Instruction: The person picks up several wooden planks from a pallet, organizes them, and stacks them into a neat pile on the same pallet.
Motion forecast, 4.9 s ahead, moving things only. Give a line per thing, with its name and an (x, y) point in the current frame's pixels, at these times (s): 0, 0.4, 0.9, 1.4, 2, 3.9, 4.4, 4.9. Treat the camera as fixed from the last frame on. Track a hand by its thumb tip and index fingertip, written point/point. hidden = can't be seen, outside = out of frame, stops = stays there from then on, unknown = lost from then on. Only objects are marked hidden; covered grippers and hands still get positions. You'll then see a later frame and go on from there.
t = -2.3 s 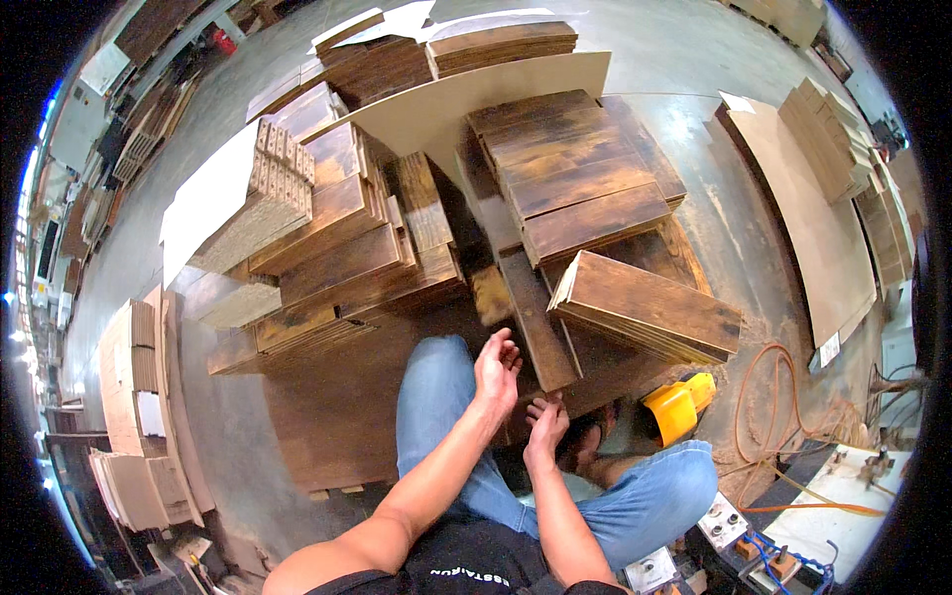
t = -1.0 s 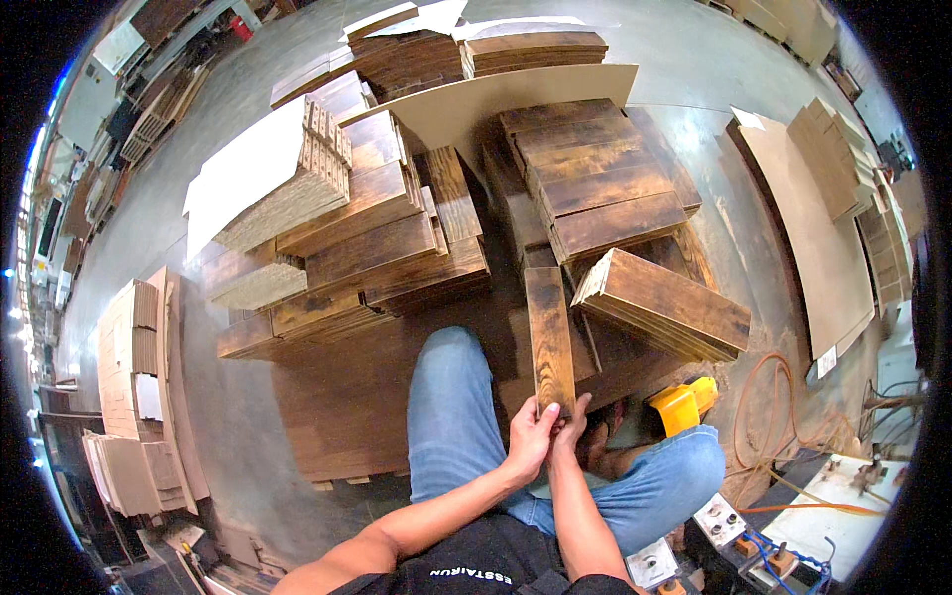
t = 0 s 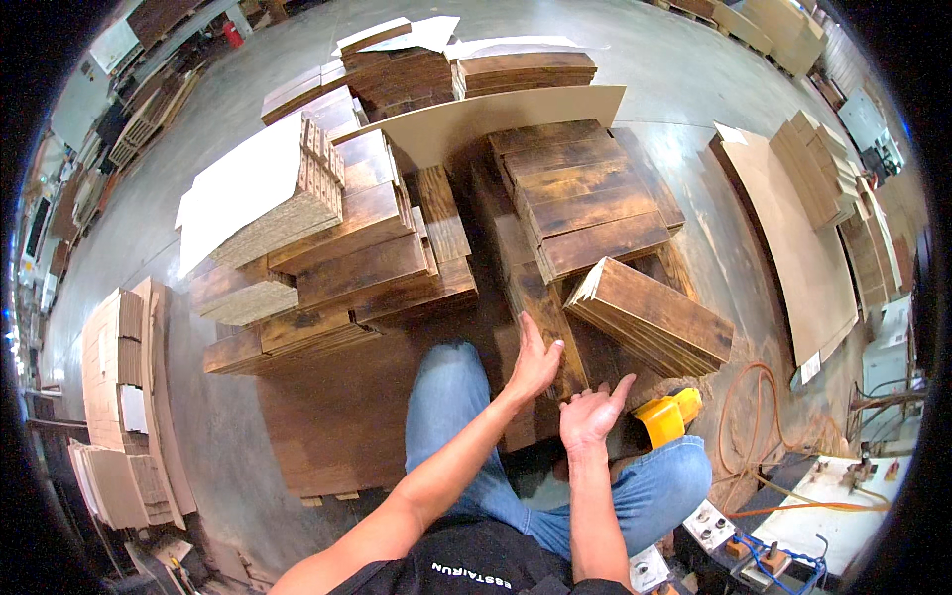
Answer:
bundle of brown wooden planks: (654, 315) (654, 315) (653, 317) (649, 314) (631, 262) (634, 334) (627, 320) (625, 261)
left hand: (560, 341)/(522, 314) (541, 318)/(516, 303) (576, 251)/(585, 278) (576, 271)/(579, 291) (550, 257)/(559, 269) (601, 354)/(565, 345) unknown
right hand: (635, 378)/(602, 379) (691, 407)/(666, 400) (719, 333)/(684, 332) (738, 305)/(693, 302) (718, 227)/(672, 237) (695, 310)/(685, 300) (689, 299)/(679, 288) (682, 239)/(675, 241)

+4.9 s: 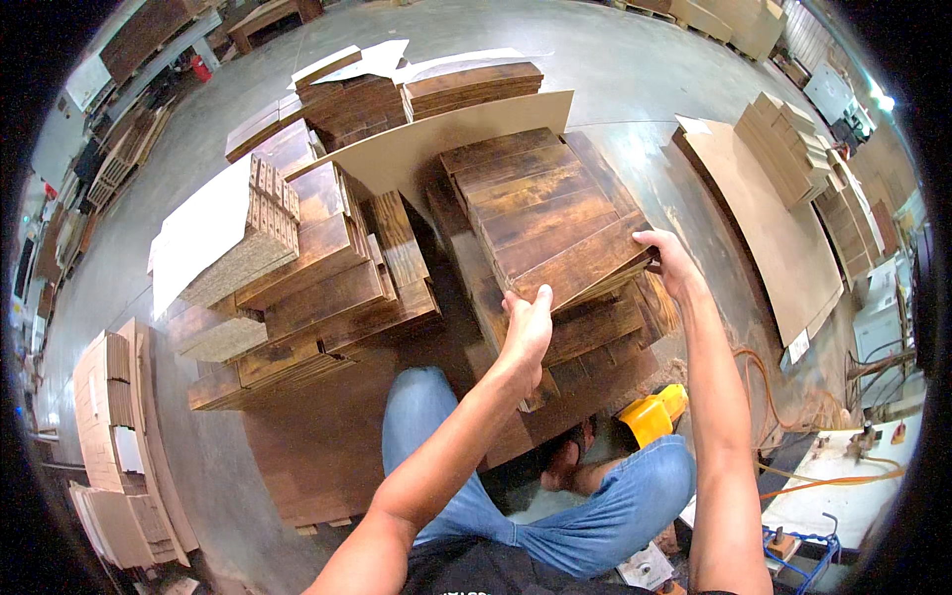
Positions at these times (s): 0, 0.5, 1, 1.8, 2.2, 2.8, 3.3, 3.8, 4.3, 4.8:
bundle of brown wooden planks: (583, 265) (591, 335) (587, 326) (591, 308) (592, 307) (572, 312) (568, 319) (580, 335) (583, 344) (592, 331)
left hand: (542, 287)/(510, 298) (551, 371)/(522, 357) (555, 352)/(519, 339) unknown
right hand: (639, 236)/(633, 238) (650, 301)/(640, 290) (643, 299)/(639, 296) (668, 266)/(640, 271) (653, 276)/(637, 280) (617, 327)/(609, 269) (615, 324)/(596, 285) (672, 227)/(660, 241) (615, 216)/(610, 221) (600, 178)/(598, 186)

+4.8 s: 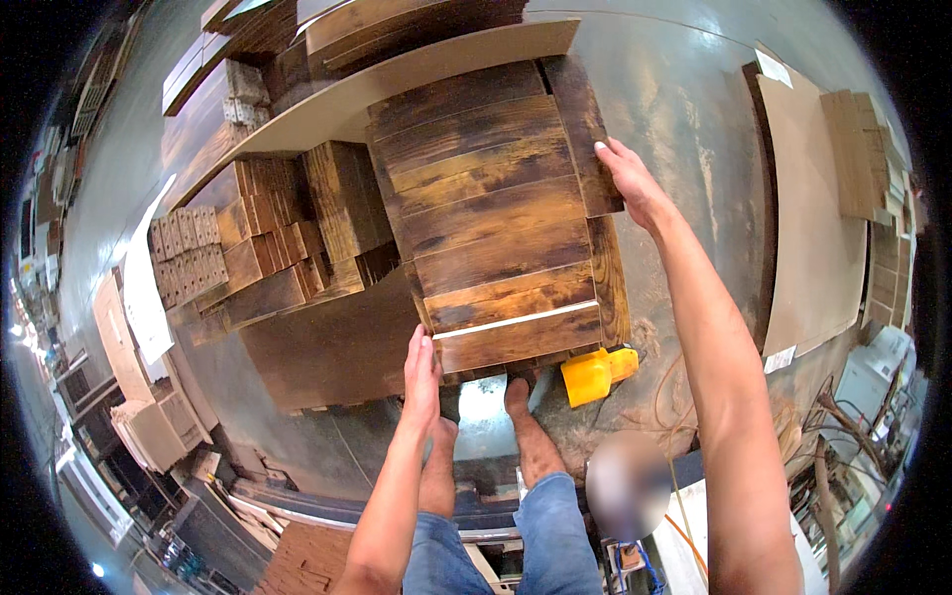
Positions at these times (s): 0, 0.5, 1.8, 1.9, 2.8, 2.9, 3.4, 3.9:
left hand: (423, 338)/(424, 326) (438, 328)/(438, 316) (338, 131)/(366, 128) (344, 127)/(363, 128) (358, 275)/(384, 257) (380, 314)/(403, 293) (394, 321)/(421, 298) (440, 357)/(426, 336)
right hand: (598, 146)/(602, 141) (597, 138)/(588, 141) (578, 101)/(564, 111) (574, 102)/(561, 108) (637, 233)/(627, 221) (630, 276)/(616, 266) (595, 277)/(578, 270) (586, 313)/(582, 295)

